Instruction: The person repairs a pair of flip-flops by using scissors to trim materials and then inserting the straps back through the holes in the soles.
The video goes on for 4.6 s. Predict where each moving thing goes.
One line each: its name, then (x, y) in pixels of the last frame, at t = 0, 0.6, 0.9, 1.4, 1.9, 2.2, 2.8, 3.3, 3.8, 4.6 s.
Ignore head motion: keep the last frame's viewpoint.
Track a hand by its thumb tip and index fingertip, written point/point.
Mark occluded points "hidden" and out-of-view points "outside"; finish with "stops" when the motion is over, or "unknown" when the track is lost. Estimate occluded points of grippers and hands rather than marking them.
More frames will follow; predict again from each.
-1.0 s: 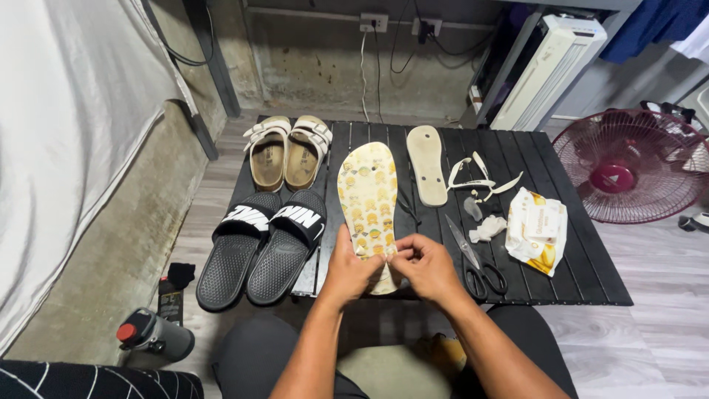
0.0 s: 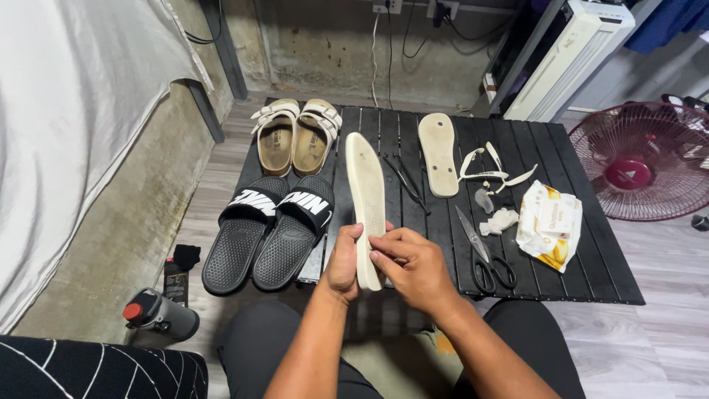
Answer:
cream flip-flop sole with yellow patterned side: (366, 211) (363, 214) (365, 213) (364, 205) (371, 207) (382, 232) (378, 232) (378, 231) (384, 234) (372, 235)
black-handled scissors: (484, 257) (484, 257) (484, 257) (476, 245) (446, 246) (408, 275) (393, 269) (400, 267) (409, 276) (426, 265)
left hand: (357, 224)/(388, 227) (355, 225)/(377, 241) (356, 225)/(379, 243) (356, 215)/(378, 204) (365, 230)/(352, 203) (362, 238)/(358, 222) (359, 253)/(354, 241) (359, 253)/(354, 242) (359, 248)/(359, 248) (361, 243)/(356, 244)
right hand: (374, 256)/(369, 240) (370, 258)/(373, 247) (372, 255)/(374, 245) (462, 237)/(479, 223) (443, 260)/(443, 227) (408, 288)/(401, 259) (387, 279)/(384, 258) (399, 278)/(384, 253) (406, 284)/(394, 261) (424, 271)/(414, 247)

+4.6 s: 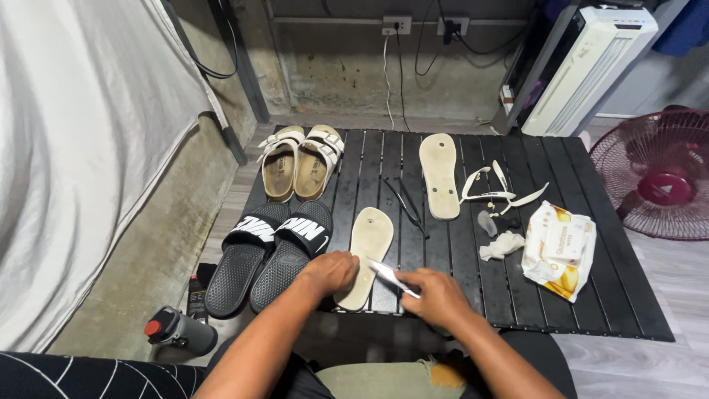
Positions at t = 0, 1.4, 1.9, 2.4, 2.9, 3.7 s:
black-handled scissors: (410, 292) (419, 280) (426, 286) stops
left hand: (352, 266)/(349, 266) (355, 292)/(347, 259) (347, 292)/(339, 248) (367, 299)/(354, 249) (375, 308)/(354, 243) (384, 326)/(360, 250)
right hand: (406, 298)/(397, 272) (410, 283)/(413, 263) (351, 283)/(354, 279) (371, 294)/(374, 287) (368, 285)/(373, 288) (368, 285)/(379, 288)

